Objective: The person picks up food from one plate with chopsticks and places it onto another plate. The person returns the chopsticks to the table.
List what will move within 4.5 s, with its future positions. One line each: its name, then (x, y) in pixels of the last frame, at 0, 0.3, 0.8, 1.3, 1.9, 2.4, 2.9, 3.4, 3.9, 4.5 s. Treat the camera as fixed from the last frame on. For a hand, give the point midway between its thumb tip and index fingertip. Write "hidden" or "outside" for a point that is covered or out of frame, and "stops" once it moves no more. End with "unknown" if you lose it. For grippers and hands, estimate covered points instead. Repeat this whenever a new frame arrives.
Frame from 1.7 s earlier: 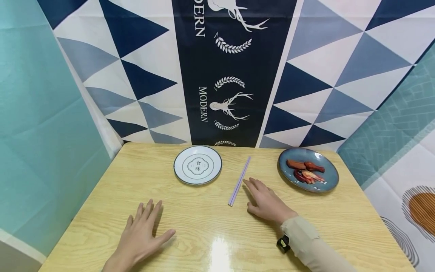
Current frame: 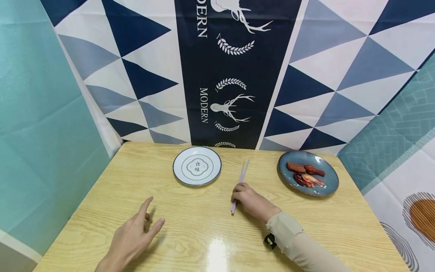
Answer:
pair of purple chopsticks: (240, 185) (240, 187) (237, 183) (242, 176) (251, 194) (257, 199) (254, 196) (252, 199) stops
left hand: (165, 208) (166, 209) (167, 206) (170, 207) (174, 203) (178, 203) (178, 202) (176, 199) (167, 185) (178, 183)
right hand: (241, 200) (241, 201) (239, 189) (247, 177) (259, 183) (257, 193) (257, 191) (254, 196) stops

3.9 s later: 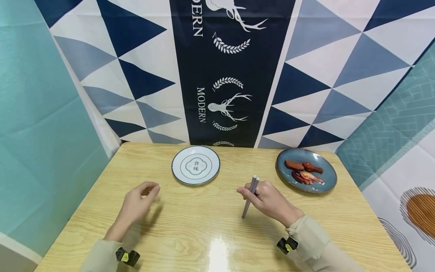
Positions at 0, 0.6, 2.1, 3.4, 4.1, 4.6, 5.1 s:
white plate with Chinese characters: (196, 165) (196, 165) (196, 166) (194, 172) stops
left hand: (166, 185) (176, 183) (189, 182) (189, 191) (188, 195) stops
right hand: (249, 196) (250, 196) (250, 196) (255, 195) (255, 196) (256, 196) (260, 197)

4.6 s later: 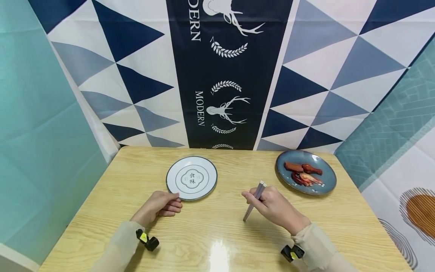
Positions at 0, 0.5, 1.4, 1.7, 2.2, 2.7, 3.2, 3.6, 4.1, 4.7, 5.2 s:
pair of purple chopsticks: (253, 202) (257, 202) (293, 181) (309, 176) (347, 174) (366, 180) (362, 183) (356, 185) (346, 184) (339, 182) (338, 181)
right hand: (256, 200) (260, 200) (292, 182) (309, 176) (347, 171) (368, 175) (364, 178) (357, 180) (348, 180) (342, 180) (339, 178)

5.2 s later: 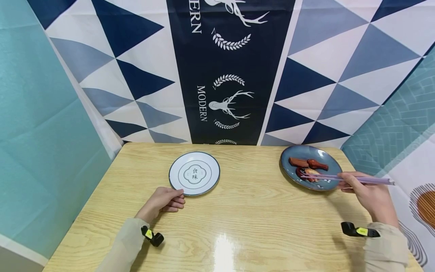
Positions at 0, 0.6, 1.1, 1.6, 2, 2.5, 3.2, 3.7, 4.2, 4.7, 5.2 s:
pair of purple chopsticks: (345, 178) (340, 177) (340, 177) (341, 177) (339, 175) (334, 173) (320, 168) (304, 165) (293, 164) (283, 162) (277, 163)
curled dark red octopus tentacle: (300, 175) (299, 174) (300, 174) (297, 174) (293, 173) (287, 173) (274, 172) (262, 172) (254, 173) (246, 172) (241, 175)
right hand: (346, 174) (340, 174) (343, 174) (344, 172) (343, 169) (337, 168) (322, 164) (306, 161) (296, 160) (287, 158) (280, 159)

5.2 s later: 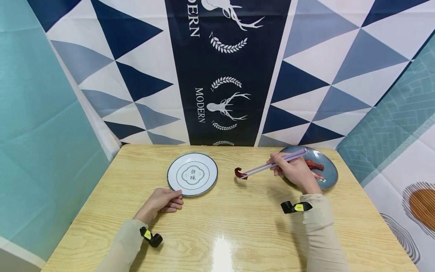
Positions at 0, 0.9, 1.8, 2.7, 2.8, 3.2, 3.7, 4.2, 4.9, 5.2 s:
pair of purple chopsticks: (273, 163) (267, 160) (257, 160) (244, 162) (241, 163) (237, 163) (231, 165) (227, 167) (232, 163) (239, 163)
curled dark red octopus tentacle: (239, 175) (234, 172) (225, 172) (215, 176) (213, 177) (209, 176) (205, 177) (202, 178) stops
right hand: (277, 159) (270, 156) (260, 157) (246, 159) (244, 160) (240, 160) (234, 162) (230, 165) (237, 158) (244, 158)

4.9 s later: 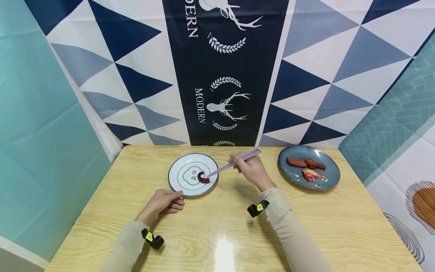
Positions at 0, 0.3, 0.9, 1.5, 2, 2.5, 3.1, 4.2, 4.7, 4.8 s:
pair of purple chopsticks: (232, 163) (239, 163) (249, 170) (273, 166) (296, 165) (317, 165) (338, 167) (361, 172) stops
right hand: (238, 158) (244, 158) (253, 165) (277, 161) (299, 160) (318, 162) (340, 164) (366, 168) stops

